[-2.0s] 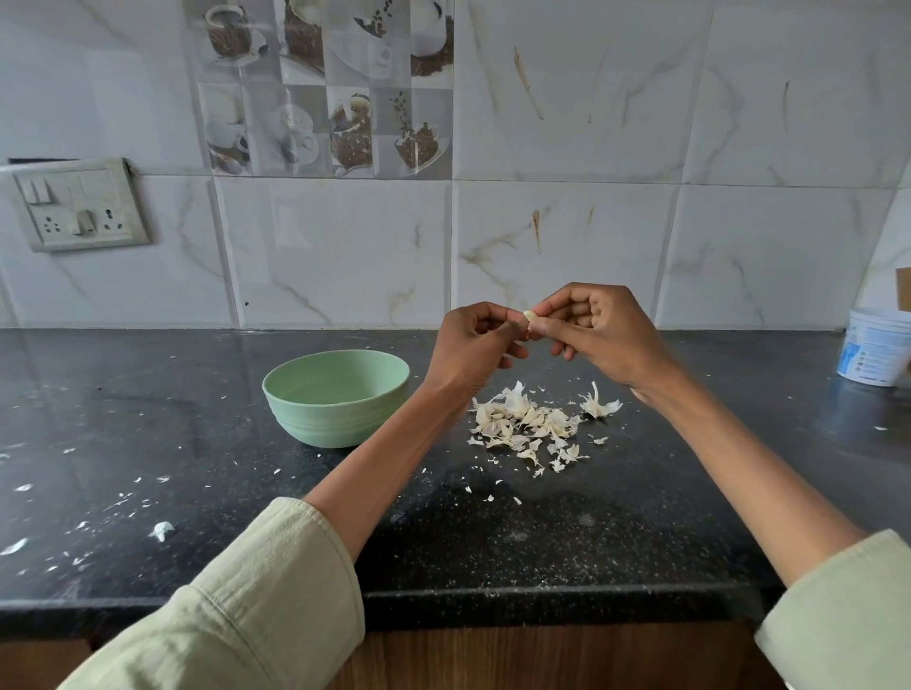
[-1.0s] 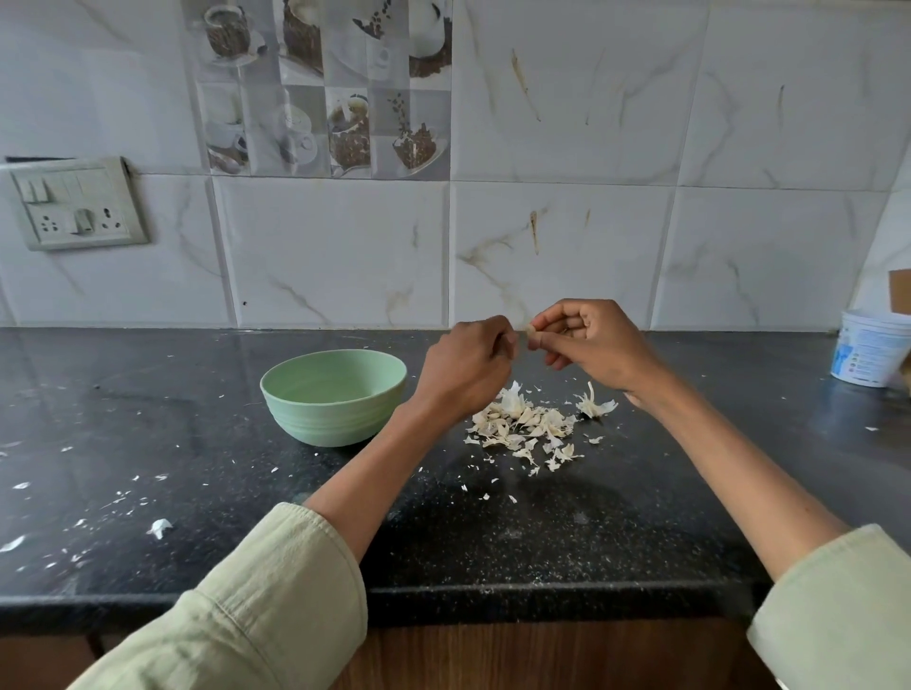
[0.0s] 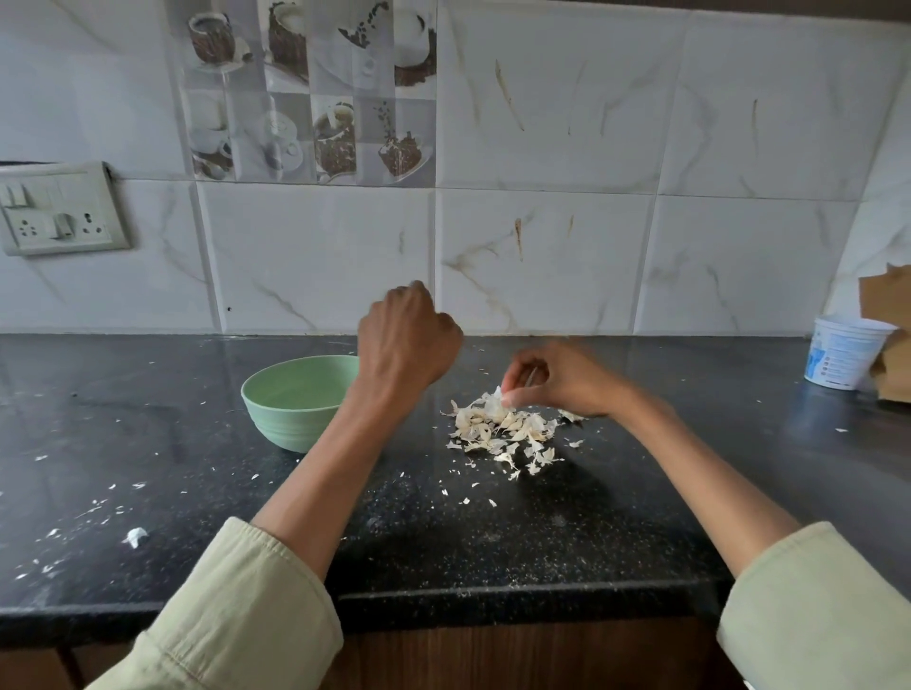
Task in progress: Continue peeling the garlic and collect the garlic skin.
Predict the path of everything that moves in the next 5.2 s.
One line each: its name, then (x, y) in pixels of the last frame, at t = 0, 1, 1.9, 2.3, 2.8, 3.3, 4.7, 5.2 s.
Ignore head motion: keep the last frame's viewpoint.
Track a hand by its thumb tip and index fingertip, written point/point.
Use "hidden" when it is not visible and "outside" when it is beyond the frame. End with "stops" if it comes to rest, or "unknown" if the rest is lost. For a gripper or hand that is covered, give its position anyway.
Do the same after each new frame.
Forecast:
left hand: (426, 322)/(421, 331) (495, 359)/(499, 357) (481, 367)/(493, 359) (478, 368)/(492, 358) (479, 371)/(496, 365) (482, 373)/(495, 366) (505, 342)/(503, 346) (504, 336)/(504, 351)
right hand: (501, 402)/(506, 391) (514, 364)/(517, 355) (522, 398)/(526, 392) (533, 344)/(530, 340) (515, 373)/(518, 363) (524, 394)/(520, 391) (510, 335)/(514, 332) (506, 344)/(515, 346)

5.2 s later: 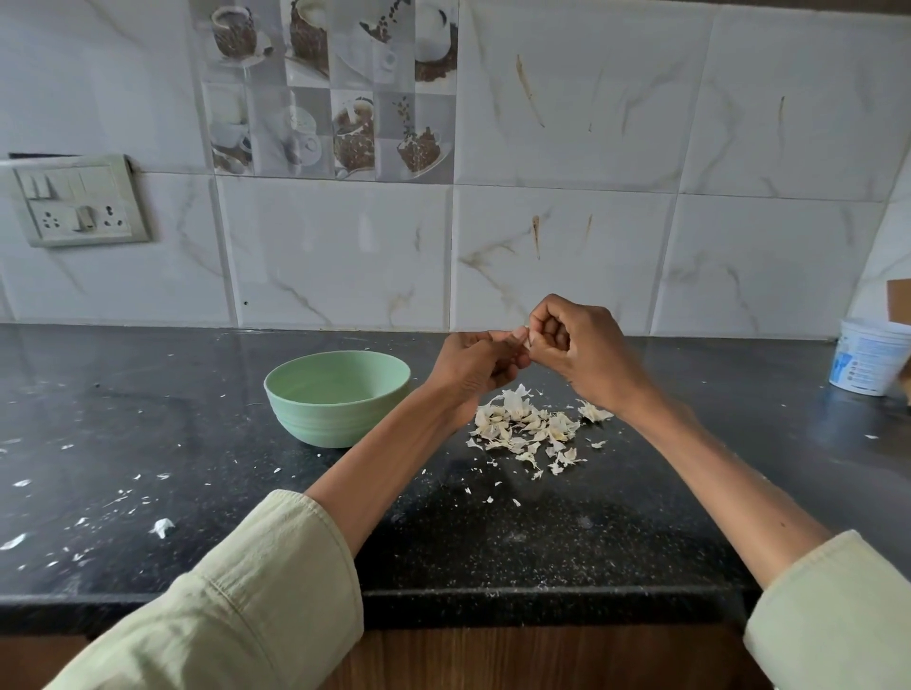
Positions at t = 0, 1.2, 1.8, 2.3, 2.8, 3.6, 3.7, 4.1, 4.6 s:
small garlic clove: (527, 340) (524, 340) (530, 331) (531, 323) (537, 326) stops
left hand: (526, 334)/(526, 349) (518, 338)/(525, 350) (523, 332)/(518, 348) (524, 327)/(524, 343) (525, 329)/(530, 344) (507, 325)/(515, 341) (503, 323)/(509, 341) (538, 373)/(529, 376) (533, 336)/(527, 337)
right hand: (529, 342)/(538, 344) (525, 342)/(534, 334) (538, 330)/(547, 334) (543, 324)/(538, 323) (550, 323)/(541, 324) (540, 331)/(530, 319) (543, 330)/(531, 318) (550, 325)/(545, 319) (545, 327)/(548, 316)

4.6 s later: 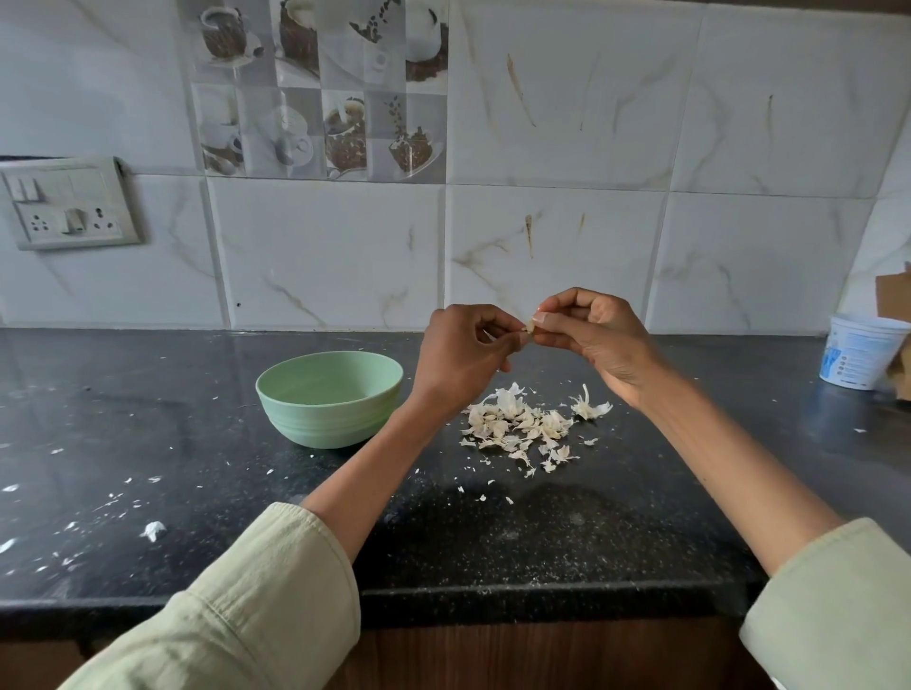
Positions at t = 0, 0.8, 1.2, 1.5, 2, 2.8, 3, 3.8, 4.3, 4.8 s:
left hand: (525, 334)/(519, 335) (526, 330)/(514, 339) (506, 312)/(507, 341) (509, 340)/(520, 337) (521, 324)/(517, 328) stops

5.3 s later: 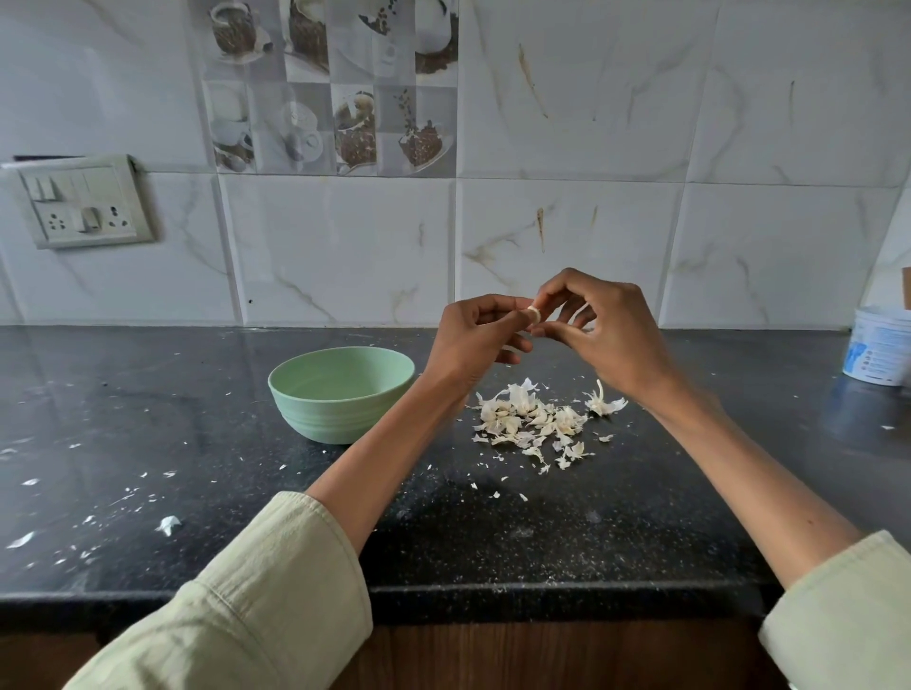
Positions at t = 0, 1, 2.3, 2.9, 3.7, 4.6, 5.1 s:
left hand: (531, 315)/(529, 315) (529, 318)/(528, 319) (528, 313)/(529, 312) (452, 285)/(445, 307) (510, 359)/(520, 374) (531, 358)/(529, 361) (505, 348)/(516, 341)
right hand: (530, 332)/(540, 307) (531, 335)/(543, 319) (545, 335)/(553, 333) (553, 383)/(569, 377) (541, 408)/(533, 402) (545, 363)/(543, 351) (535, 368)/(536, 365)

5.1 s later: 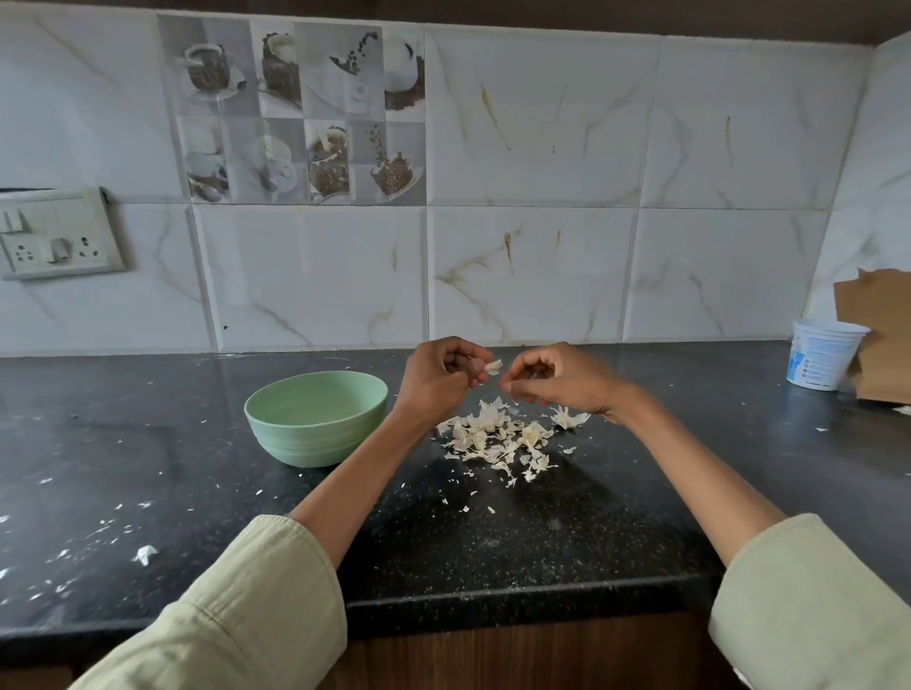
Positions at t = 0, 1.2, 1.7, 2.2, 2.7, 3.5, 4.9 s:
left hand: (474, 368)/(484, 362) (475, 371)/(476, 354) (475, 379)/(479, 359) (501, 362)/(490, 356) (501, 351)/(494, 342) (488, 348)/(496, 350) (486, 341)/(484, 347)
right hand: (502, 387)/(503, 383) (513, 405)/(516, 397) (528, 409)/(521, 406) (509, 348)/(509, 340) (506, 348)/(503, 348) (499, 348)/(505, 342) (510, 371)/(503, 363)

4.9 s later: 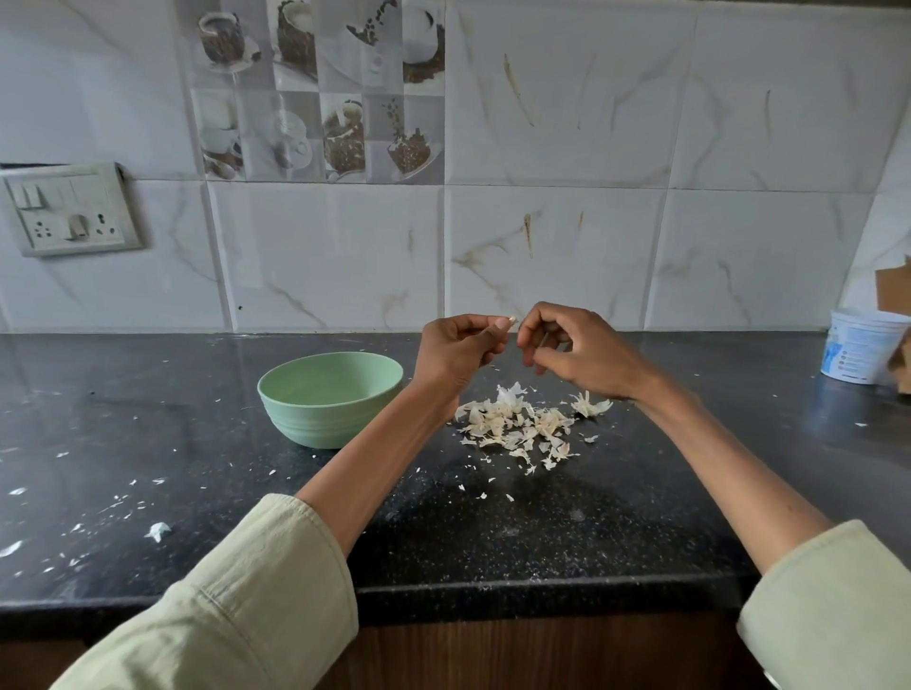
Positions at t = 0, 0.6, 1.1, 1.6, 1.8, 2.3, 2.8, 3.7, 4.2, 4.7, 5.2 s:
small garlic clove: (510, 322) (526, 330) (528, 328) (527, 327) (529, 329) (530, 317) (531, 335) (541, 327) (539, 340) (523, 345) hidden
left hand: (506, 324)/(504, 331) (521, 335)/(515, 338) (519, 337)/(518, 338) (511, 329)/(513, 339) (511, 330)/(514, 342) (518, 326)/(522, 338) (518, 338)/(509, 349) (528, 333)/(528, 342) (530, 371)/(524, 370) (514, 352)/(522, 338) (383, 342)/(382, 356)
right hand: (531, 355)/(524, 346) (529, 331)/(530, 336) (533, 330)/(534, 336) (541, 324)/(542, 354) (542, 317)/(551, 352) (535, 325)/(534, 322) (534, 324)/(533, 334) (546, 326)/(538, 332) (547, 336)/(542, 338) (533, 347)/(528, 348) (576, 405)/(564, 382)

